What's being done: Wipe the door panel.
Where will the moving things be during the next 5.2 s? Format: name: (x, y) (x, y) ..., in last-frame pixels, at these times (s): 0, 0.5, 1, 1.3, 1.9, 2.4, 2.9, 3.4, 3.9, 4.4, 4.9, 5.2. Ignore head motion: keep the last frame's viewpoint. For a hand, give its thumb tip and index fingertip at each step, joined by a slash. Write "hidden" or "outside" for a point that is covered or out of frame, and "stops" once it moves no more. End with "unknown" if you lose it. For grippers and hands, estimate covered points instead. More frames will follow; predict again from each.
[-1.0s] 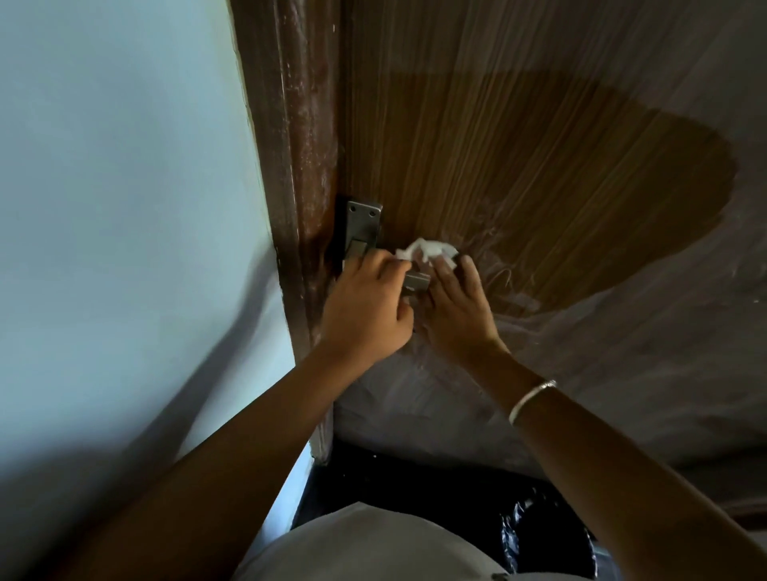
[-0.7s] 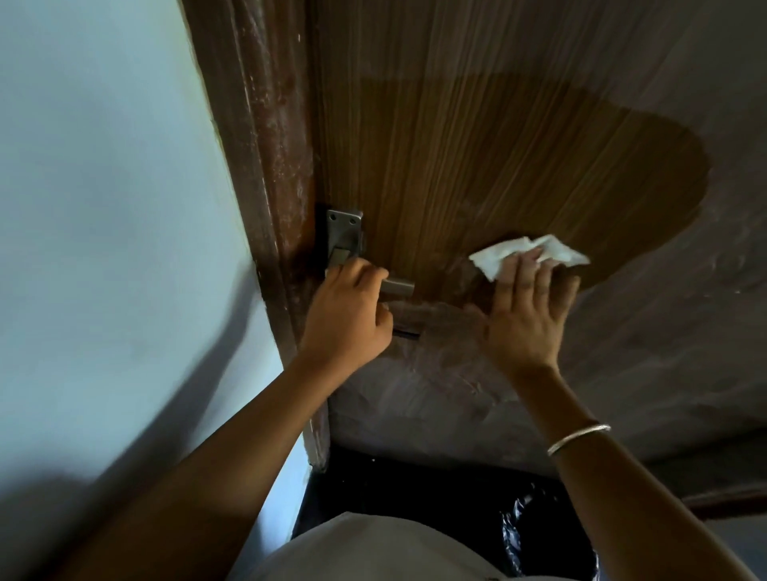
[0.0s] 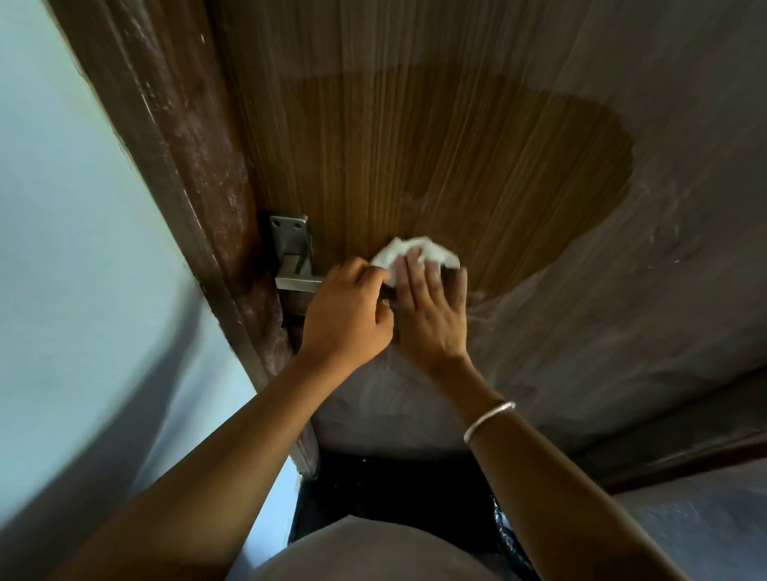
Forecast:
white wet wipe: (413, 255) (487, 233) (496, 306) (515, 280) (467, 315) (362, 304) (306, 304) (497, 318) (535, 243) (477, 241) (421, 270) (430, 277)
left hand: (380, 306)/(383, 281) (369, 304)/(368, 280) (404, 314)/(412, 295) (387, 309)/(389, 287) (342, 314)/(339, 285) (302, 318)/(303, 281) (285, 332)/(288, 299) (384, 322)/(397, 292) (395, 295)/(406, 268) (450, 267)/(445, 216) (427, 258)/(414, 217) (405, 272)/(417, 252)
right hand: (387, 306)/(409, 258) (432, 281)/(478, 231) (434, 341)/(487, 304) (453, 317)/(514, 283) (429, 366)/(457, 318) (386, 340)/(368, 306) (308, 342)/(302, 302) (465, 367)/(495, 319) (491, 274)/(533, 239) (485, 248)/(483, 226) (445, 234)/(436, 227) (440, 221)/(434, 199)

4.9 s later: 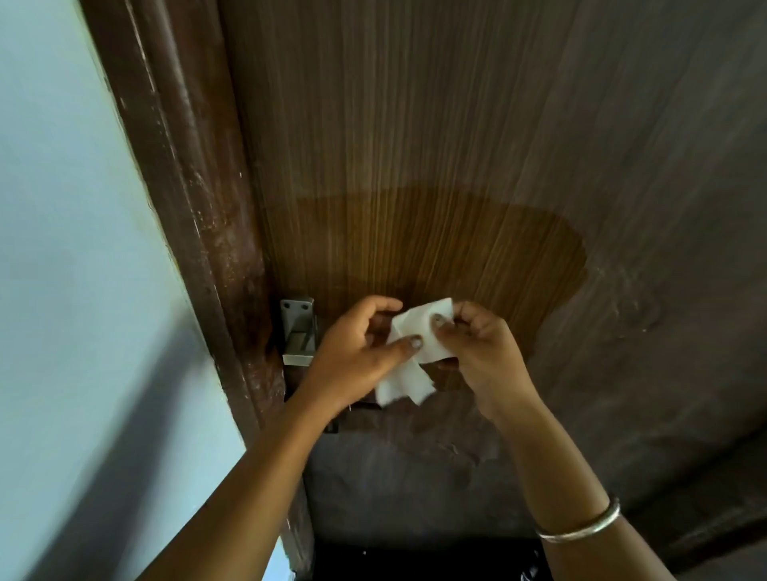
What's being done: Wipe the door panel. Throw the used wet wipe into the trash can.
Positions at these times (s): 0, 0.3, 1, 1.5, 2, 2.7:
white wet wipe: (413, 347) (421, 353) (410, 379) (468, 395) (614, 557) hidden
left hand: (418, 337)/(405, 302) (400, 349)/(408, 332) (413, 358)/(427, 333) (458, 390)/(459, 374) (602, 557)/(604, 537) outside/(599, 564)
right hand: (432, 315)/(424, 310) (427, 306)/(421, 288) (417, 380)/(421, 356) (465, 384)/(474, 373) (634, 575)/(642, 561) outside

